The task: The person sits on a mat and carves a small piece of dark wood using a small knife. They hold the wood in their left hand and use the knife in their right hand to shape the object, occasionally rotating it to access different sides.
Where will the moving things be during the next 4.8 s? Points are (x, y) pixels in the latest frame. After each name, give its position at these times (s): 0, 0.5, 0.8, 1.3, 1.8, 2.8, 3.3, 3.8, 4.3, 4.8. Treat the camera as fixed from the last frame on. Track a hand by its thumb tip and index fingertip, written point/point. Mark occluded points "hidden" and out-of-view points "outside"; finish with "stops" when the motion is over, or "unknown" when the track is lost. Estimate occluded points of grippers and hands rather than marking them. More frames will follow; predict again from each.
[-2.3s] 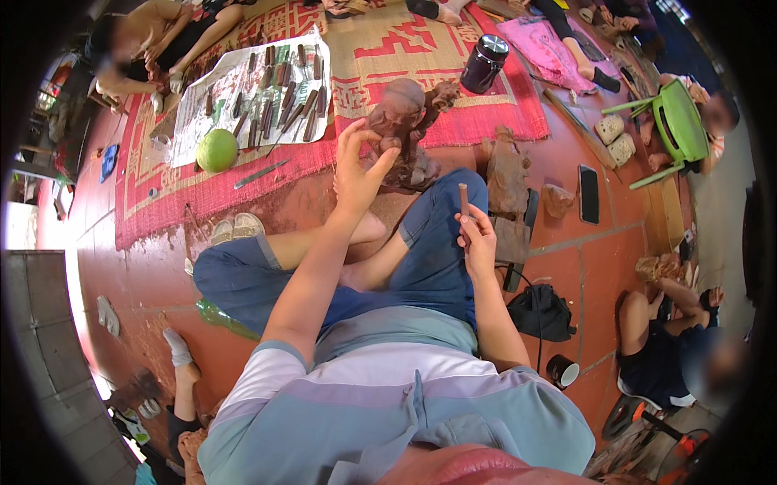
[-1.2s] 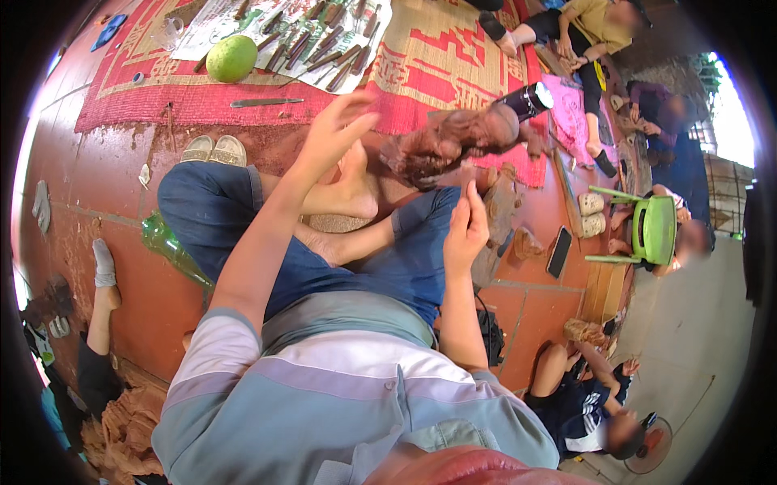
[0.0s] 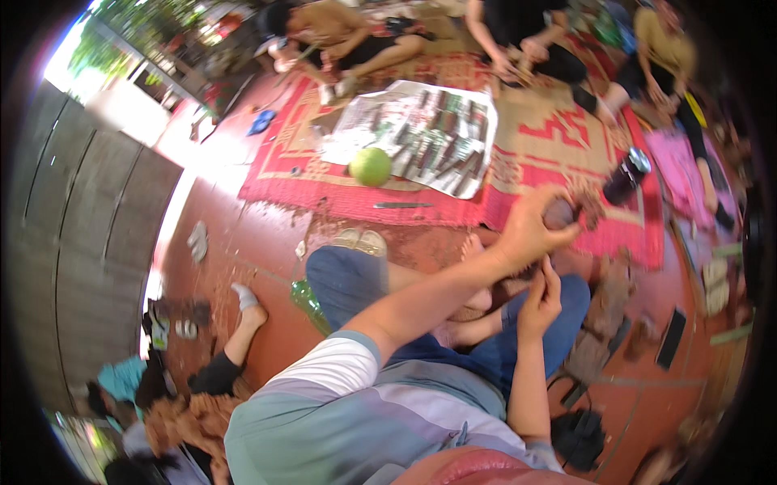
dark carved wooden statue: (552, 230) (554, 227) (541, 233) (542, 229) (542, 230) (539, 229) (540, 234) stops
small brown carving tool: (545, 262) (546, 262) (548, 266) (536, 269) (530, 255) (530, 248) (536, 267) (561, 320) (564, 295) (549, 273)
left hand: (574, 230)/(568, 202) (576, 224)/(567, 197) (569, 218)/(562, 201) (565, 214)/(559, 198) (552, 197)/(557, 200) (548, 185)/(551, 190) (550, 185)/(554, 190) (446, 269)/(436, 263) (449, 277)/(439, 272) (459, 284)/(463, 279)
right hand: (539, 274)/(544, 259) (540, 275)/(544, 261) (541, 282)/(546, 268) (535, 280)/(539, 270) (530, 271)/(536, 257) (534, 264)/(538, 251) (540, 273)/(541, 265) (564, 330)/(561, 320) (563, 307)/(567, 292) (549, 280)/(551, 270)

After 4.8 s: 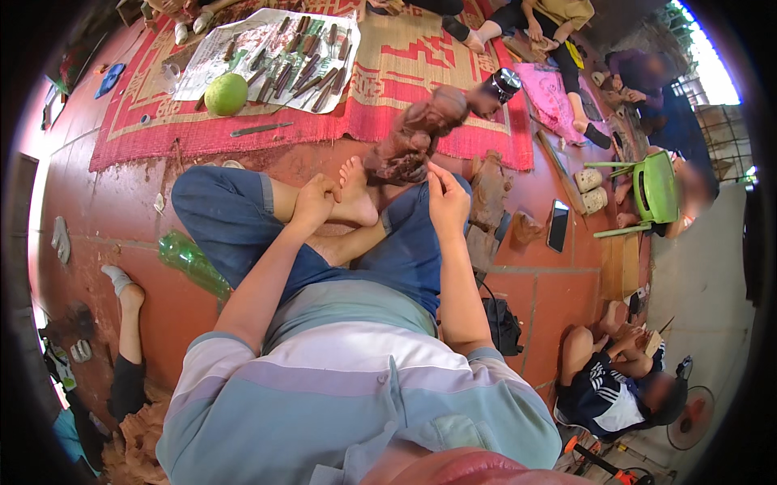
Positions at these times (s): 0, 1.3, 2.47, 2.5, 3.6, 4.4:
dark carved wooden statue: (416, 136) (449, 129) (430, 126) (423, 126) stops
small brown carving tool: (431, 170) (425, 174) (432, 190) (439, 191) (410, 180) (403, 181)
left hand: (335, 194)/(337, 189) (482, 128)/(477, 99) (452, 77)/(453, 68) (444, 87)/(446, 71) (423, 169)/(425, 174) (419, 172)/(422, 171)
right hand: (432, 176)/(432, 167) (428, 179)/(427, 169) (435, 198)/(437, 191) (439, 199)/(442, 191) (533, 204)/(547, 203) (432, 169)/(443, 165)

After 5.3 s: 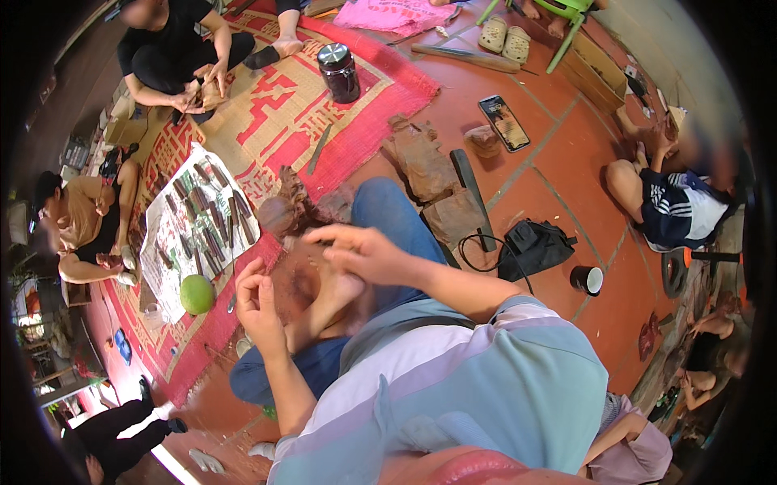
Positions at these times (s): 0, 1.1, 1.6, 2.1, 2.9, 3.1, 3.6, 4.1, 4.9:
dark carved wooden statue: (295, 216) (295, 216) (295, 216) (317, 185) (318, 206) (312, 211) (316, 209) (310, 213) (317, 210)
small brown carving tool: (267, 273) (350, 171) (372, 172) (342, 165) (330, 166) (351, 160) (330, 181) (379, 173) (352, 174)
left hand: (262, 279)/(262, 265) (325, 347)/(296, 340) (296, 247)/(230, 210) (295, 172)/(298, 158) (296, 175)/(294, 160) (287, 181)/(288, 160) (294, 187)/(294, 160) (280, 193)/(287, 169) (277, 192)/(285, 169)
right hand: (328, 258)/(309, 239) (352, 184)/(340, 162) (385, 186)/(379, 167) (353, 169)/(360, 164) (345, 163)/(356, 165) (348, 160)/(361, 166) (339, 186)/(341, 178) (357, 187)/(358, 175) (358, 185)/(359, 177)

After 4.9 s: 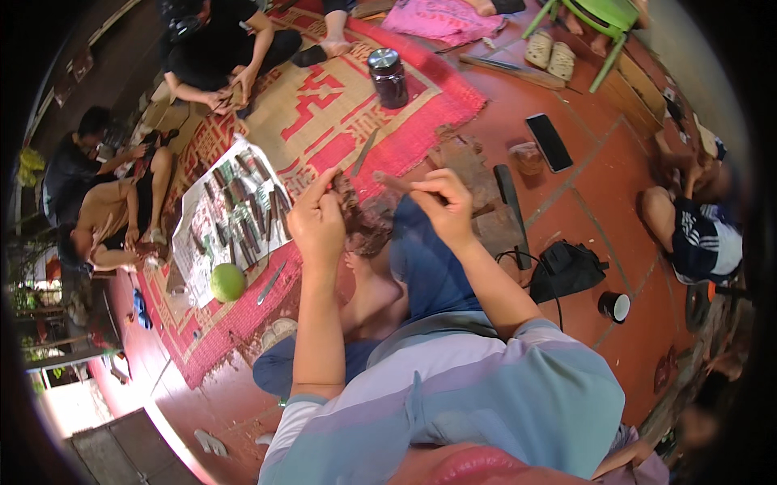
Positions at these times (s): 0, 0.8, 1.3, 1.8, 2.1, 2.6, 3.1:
dark carved wooden statue: (362, 218) (361, 222) (372, 194) (369, 212) (359, 218) (367, 215) (367, 202)
small brown carving tool: (401, 186) (409, 172) (400, 179) (381, 184) (432, 174) (412, 179) (418, 178)
left hand: (324, 197)/(332, 175) (326, 199)/(335, 175) (342, 190)/(348, 169) (343, 188)/(348, 169) (337, 188)/(343, 167) stops
right hand: (405, 197)/(407, 190) (414, 184)/(417, 174) (414, 187)/(417, 182) (390, 188)/(395, 183) (438, 180)/(442, 180) (420, 185)/(424, 181) (422, 184)/(425, 180)

